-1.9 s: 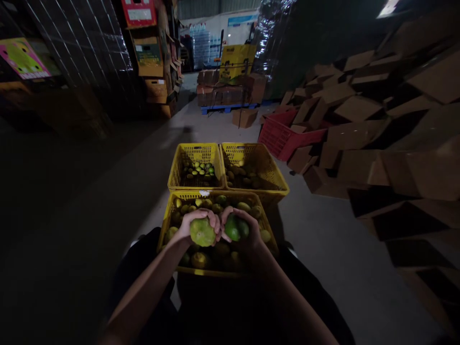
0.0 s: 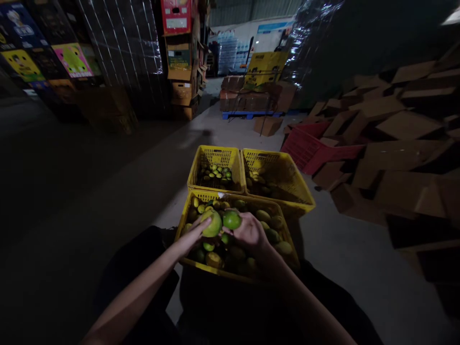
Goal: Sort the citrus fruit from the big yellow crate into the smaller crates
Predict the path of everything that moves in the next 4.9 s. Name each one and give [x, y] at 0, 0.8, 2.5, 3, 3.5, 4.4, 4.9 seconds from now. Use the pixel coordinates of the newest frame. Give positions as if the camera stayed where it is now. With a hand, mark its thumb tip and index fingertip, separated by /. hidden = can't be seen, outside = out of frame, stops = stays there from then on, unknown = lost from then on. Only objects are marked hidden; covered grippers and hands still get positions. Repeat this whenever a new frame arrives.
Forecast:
large yellow-green citrus: [211, 223] [184, 206] hidden hidden hidden hidden hidden
left hand: [212, 219]/[217, 217] [179, 196]/[184, 195] [252, 218]/[252, 220] unknown

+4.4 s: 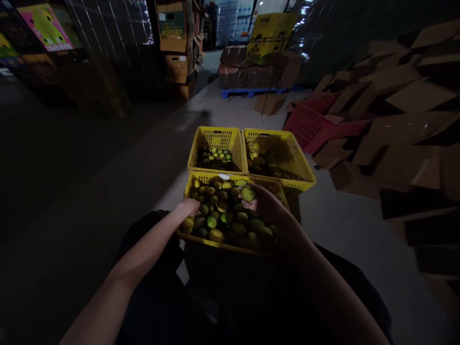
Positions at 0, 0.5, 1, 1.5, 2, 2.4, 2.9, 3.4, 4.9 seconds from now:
small green citrus: hidden hidden [259, 201] [249, 195] [253, 189] [258, 188] [254, 190] [250, 188] [245, 202]
yellow lemon: hidden hidden hidden [211, 173] [231, 175] [240, 185] [232, 186] [228, 186] [229, 198]
left hand: [202, 191]/[200, 193] [202, 215]/[196, 209] [207, 203]/[201, 201] [204, 170]/[213, 167] [241, 185]/[230, 166] [248, 196]/[240, 177] [238, 195]/[230, 176] [220, 184]/[221, 179] [226, 182]/[233, 187]

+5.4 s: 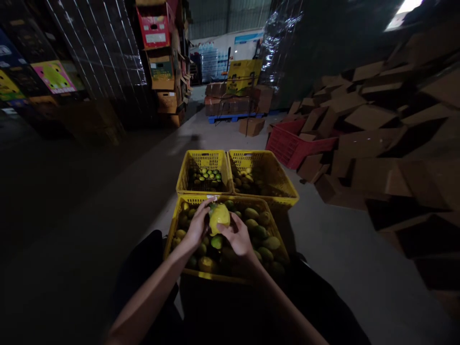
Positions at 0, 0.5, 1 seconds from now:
yellow lemon: [220, 219] [227, 214] [227, 213]
right hand: [215, 222]/[220, 214] [219, 220]/[234, 208] [225, 217]/[232, 208]

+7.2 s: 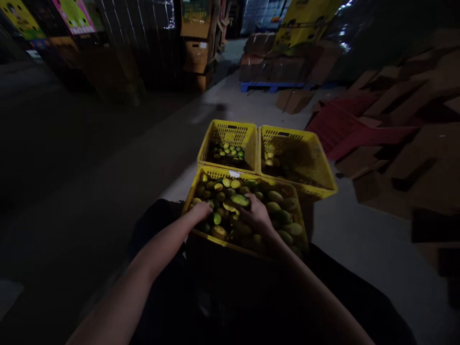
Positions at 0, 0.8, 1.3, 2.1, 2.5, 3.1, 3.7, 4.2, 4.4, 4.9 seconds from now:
bright green citrus: [240, 201] [312, 210] [295, 205] [282, 189] [284, 185] [252, 198] [278, 201] [268, 199] stops
large pale yellow citrus: hidden hidden [227, 198] [253, 184] [252, 181] [227, 181] [227, 185] [220, 184] stops
left hand: [210, 217]/[210, 217] [201, 222]/[209, 217] [231, 197]/[228, 193] [262, 186]/[257, 180] [249, 178]/[251, 178] [225, 168]/[234, 170] [221, 176]/[229, 173] [216, 177]/[225, 171] [213, 170]/[221, 171] [213, 171]/[223, 173]
right hand: [238, 204]/[243, 198] [314, 227]/[317, 206] [299, 212]/[297, 204] [280, 194]/[283, 179] [278, 194]/[285, 175] [253, 197]/[248, 188] [284, 186]/[277, 188] unknown

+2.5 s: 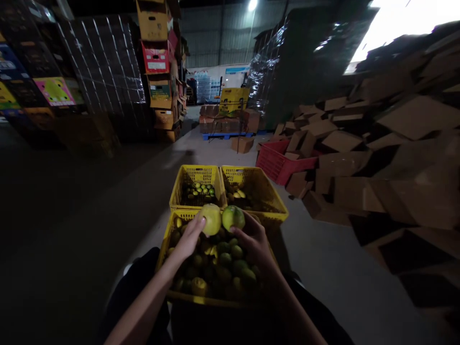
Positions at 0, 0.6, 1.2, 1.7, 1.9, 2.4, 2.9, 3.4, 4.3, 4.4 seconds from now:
bright green citrus: [233, 218] [212, 236] [235, 234] [228, 234] [225, 233] [228, 234] [229, 236] [227, 239] [219, 242] [220, 242]
large pale yellow citrus: [210, 219] [194, 221] [194, 226] [187, 226] [186, 224] [185, 227] [184, 229] [182, 231] [199, 243] [200, 243]
left hand: [206, 217]/[210, 216] [190, 209]/[198, 210] [188, 218]/[194, 214] [183, 219]/[190, 212] [179, 213]/[187, 213] [179, 214]/[188, 215] [179, 221]/[186, 214] [174, 222]/[181, 215] [194, 224]/[197, 225] [196, 224]/[198, 225]
right hand: [229, 228]/[233, 210] [212, 234]/[208, 226] [236, 218]/[232, 221] unknown

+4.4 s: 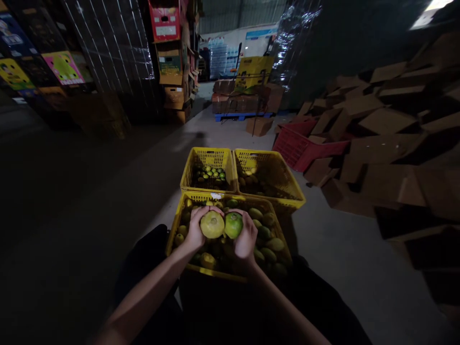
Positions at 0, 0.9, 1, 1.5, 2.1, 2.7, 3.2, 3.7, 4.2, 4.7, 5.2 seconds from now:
bright green citrus: [233, 225] [209, 204] [204, 200] [208, 205] [208, 202] [207, 209] [204, 214] [204, 206] [203, 205] [208, 200] [210, 199]
large pale yellow citrus: [212, 225] [212, 225] [221, 219] [230, 209] [231, 205] [227, 213] [227, 216] [229, 211] [232, 211] [236, 202] [237, 201]
left hand: [208, 207]/[211, 208] [212, 201]/[212, 203] [212, 201]/[206, 195] [218, 216]/[208, 196] [203, 202]/[202, 200] [203, 196]/[212, 198] [201, 198]/[208, 199] [198, 200]/[207, 196] [195, 199]/[207, 200] [215, 206]/[208, 190] [211, 208]/[204, 188]
right hand: [242, 209]/[232, 215] [208, 233]/[209, 211] [215, 224]/[220, 203] [221, 218]/[234, 197] [240, 207]/[235, 199] [230, 206]/[224, 205] [234, 203]/[224, 208] [236, 201]/[227, 204] [240, 200]/[224, 207] [227, 210]/[241, 194] [236, 210]/[243, 194]

